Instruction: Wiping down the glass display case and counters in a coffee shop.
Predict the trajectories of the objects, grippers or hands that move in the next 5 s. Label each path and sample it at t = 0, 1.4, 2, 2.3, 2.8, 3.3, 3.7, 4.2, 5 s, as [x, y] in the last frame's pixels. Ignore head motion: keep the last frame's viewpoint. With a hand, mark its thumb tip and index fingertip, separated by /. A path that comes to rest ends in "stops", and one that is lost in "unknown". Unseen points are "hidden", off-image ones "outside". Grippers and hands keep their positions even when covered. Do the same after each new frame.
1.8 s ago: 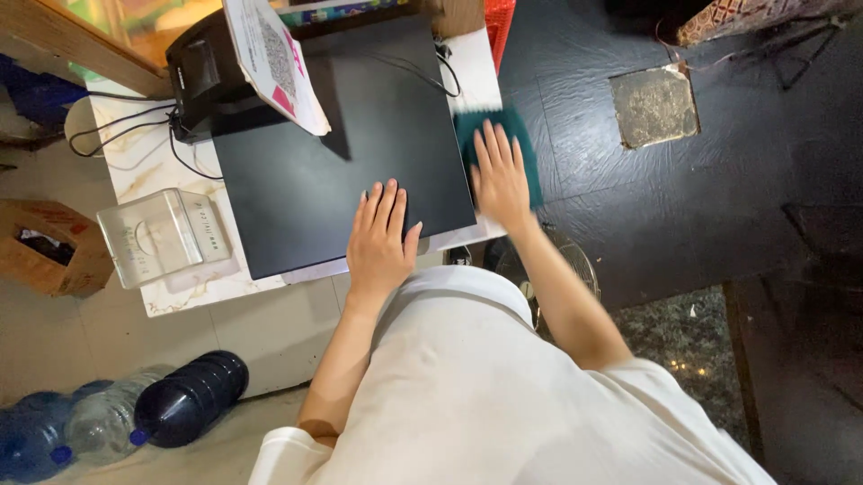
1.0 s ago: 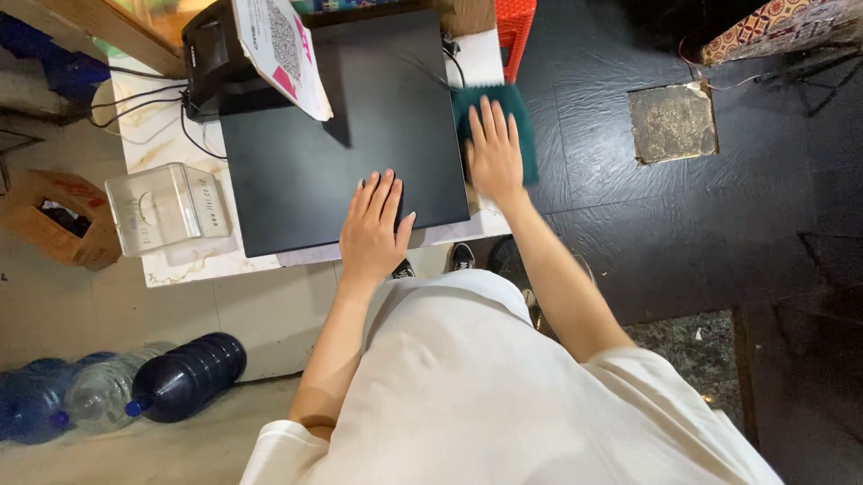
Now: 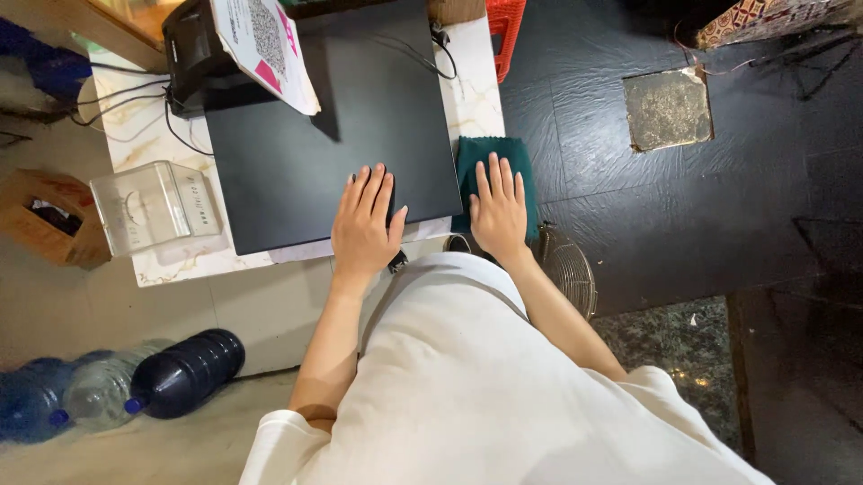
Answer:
dark green cleaning cloth: [496, 185] [440, 231] [334, 249] [291, 254] [387, 239] [297, 253] [283, 256] [292, 257] [269, 259]
left hand: [403, 206]/[390, 177] [236, 305]/[233, 289] [293, 297]/[308, 275] [278, 290]/[264, 259] [389, 283]/[373, 245] [311, 286]/[282, 254] [301, 281]/[269, 253] [311, 279]/[285, 250] [291, 286]/[263, 255]
right hand: [473, 195]/[479, 164] [422, 231]/[425, 232] [321, 266]/[325, 245] [283, 284]/[270, 261] [398, 256]/[389, 240] [301, 279]/[294, 254] [297, 274]/[290, 246] [306, 274]/[298, 251] [291, 270]/[272, 256]

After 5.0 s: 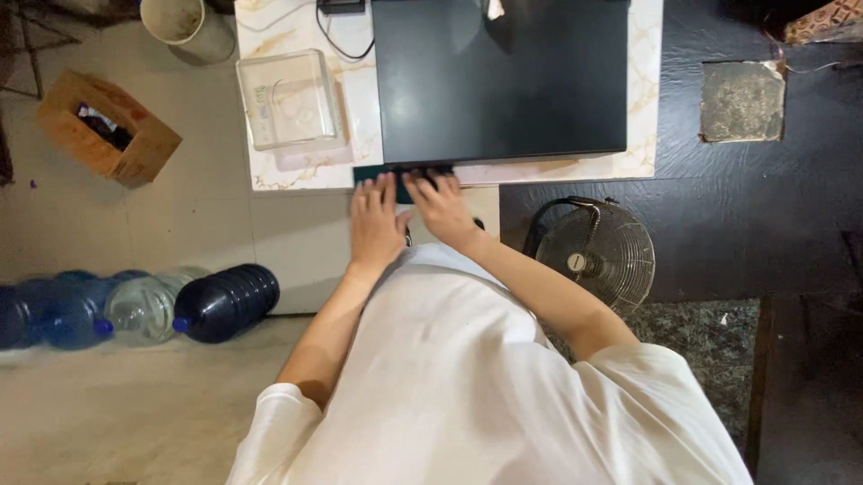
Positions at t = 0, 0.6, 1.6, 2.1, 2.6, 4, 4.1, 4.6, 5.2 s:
dark green cleaning cloth: [402, 182] [530, 177] [458, 183] [494, 182] [345, 190] [249, 187] [248, 184] [237, 111] [234, 88]
clear plastic box: [289, 100] [289, 100] [289, 100] [289, 100] [289, 100] [263, 92] [259, 91] [385, 50] [387, 54]
left hand: [416, 214]/[396, 176] [532, 221]/[526, 176] [465, 221]/[453, 182] [483, 211]/[486, 180] [333, 197]/[337, 183] [250, 190]/[255, 163] [246, 176]/[252, 155] [249, 72]/[260, 71] [257, 56]/[252, 41]
right hand: [422, 197]/[407, 179] [549, 190]/[541, 178] [482, 196]/[469, 185] [504, 192]/[503, 178] [379, 203]/[365, 191] [224, 131]/[235, 113] [213, 127]/[234, 111] [325, 73]/[360, 58] [262, 41]/[298, 20]

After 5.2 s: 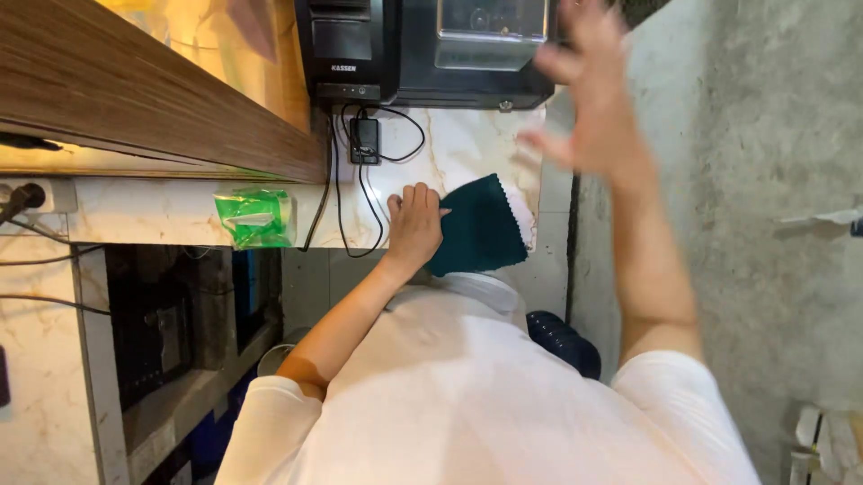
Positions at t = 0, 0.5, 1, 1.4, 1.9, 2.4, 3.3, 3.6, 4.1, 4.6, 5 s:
dark green cleaning cloth: [475, 226] [478, 209] [486, 202] [491, 183] [499, 163] [496, 225] [471, 209] [454, 175] [430, 180] [407, 233] [388, 209]
left hand: [445, 204]/[432, 206] [481, 214]/[479, 187] [492, 202]/[487, 169] [494, 189]/[490, 153] [503, 169]/[498, 133] [499, 228]/[495, 193] [470, 210]/[468, 175] [454, 182]/[450, 145] [429, 182]/[425, 146] [401, 241]/[399, 206] [377, 216]/[376, 183]
right hand: [507, 132]/[526, 63] [476, 217]/[486, 208] [492, 197]/[499, 167] [498, 184]/[504, 154] [508, 161]/[515, 131] [504, 221]/[510, 193] [473, 203]/[481, 174] [454, 176]/[453, 148] [428, 184]/[430, 153] [406, 235]/[406, 208] [380, 209]/[384, 180]

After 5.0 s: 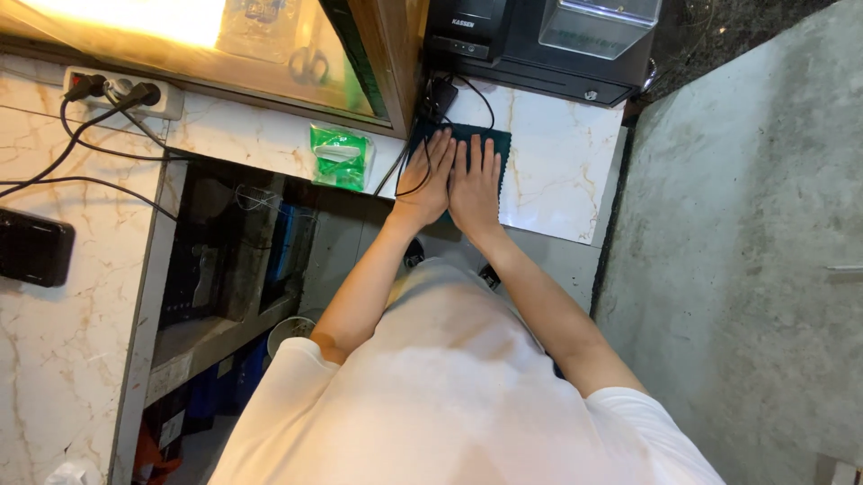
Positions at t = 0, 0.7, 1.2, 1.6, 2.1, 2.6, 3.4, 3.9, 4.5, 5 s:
dark green cleaning cloth: [460, 170] [452, 188] [486, 155] [490, 181] [500, 185] [517, 136] [535, 143] [546, 163] [544, 198] [555, 158]
left hand: [448, 174]/[455, 142] [448, 196]/[449, 164] [485, 160]/[483, 128] [488, 185]/[493, 150] [500, 189]/[502, 155] [518, 134]/[521, 104] [537, 146]/[538, 114] [549, 163]/[551, 133] [545, 197]/[550, 167] [555, 160]/[560, 128]
right hand: [453, 168]/[463, 141] [450, 194]/[455, 167] [482, 158]/[488, 128] [487, 179]/[498, 151] [500, 184]/[509, 157] [518, 135]/[528, 107] [535, 143]/[547, 116] [546, 161]/[559, 133] [544, 197]/[556, 169] [554, 157]/[571, 130]

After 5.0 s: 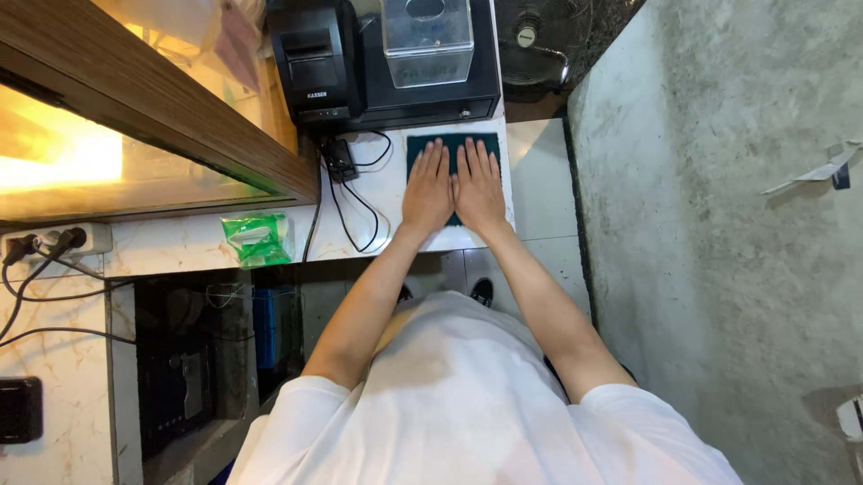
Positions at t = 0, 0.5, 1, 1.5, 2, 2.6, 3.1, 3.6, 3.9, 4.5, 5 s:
dark green cleaning cloth: [454, 176] [455, 191] [457, 216] [457, 178] [461, 181] [470, 212] [474, 179] [473, 181] [475, 178] [466, 169] [455, 215]
left hand: [454, 178]/[448, 150] [455, 190]/[448, 164] [456, 215]/[451, 187] [456, 179]/[450, 150] [461, 183]/[454, 153] [470, 212]/[463, 182] [473, 180]/[466, 152] [473, 182]/[467, 152] [474, 181]/[469, 152] [462, 170]/[459, 141] [448, 214]/[446, 185]
right hand: [454, 176]/[459, 148] [455, 187]/[459, 160] [459, 213]/[464, 185] [457, 176]/[462, 148] [462, 178]/[466, 149] [470, 208]/[475, 180] [474, 177]/[480, 149] [474, 178]/[480, 150] [475, 178]/[483, 150] [466, 165]/[470, 136] [453, 212]/[453, 184]

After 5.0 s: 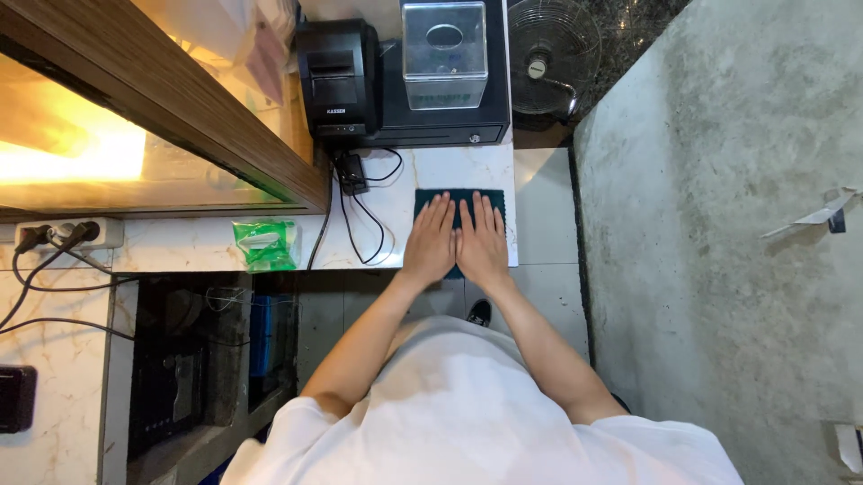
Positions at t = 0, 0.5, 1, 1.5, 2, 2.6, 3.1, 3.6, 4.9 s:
dark green cleaning cloth: [460, 230] [449, 216] [441, 187] [427, 213] [421, 235] [456, 227] [479, 182] [483, 225] [441, 237]
left hand: [454, 229]/[454, 201] [444, 215]/[442, 187] [435, 188]/[433, 159] [422, 209]/[419, 181] [416, 235]/[413, 205] [454, 228]/[451, 197] [479, 183]/[473, 154] [487, 224]/[481, 195] [435, 238]/[430, 210]
right hand: [458, 228]/[460, 201] [448, 214]/[451, 187] [438, 185]/[443, 160] [425, 211]/[429, 183] [422, 234]/[423, 207] [457, 226]/[461, 199] [482, 179]/[485, 153] [489, 221]/[493, 194] [441, 236]/[442, 209]

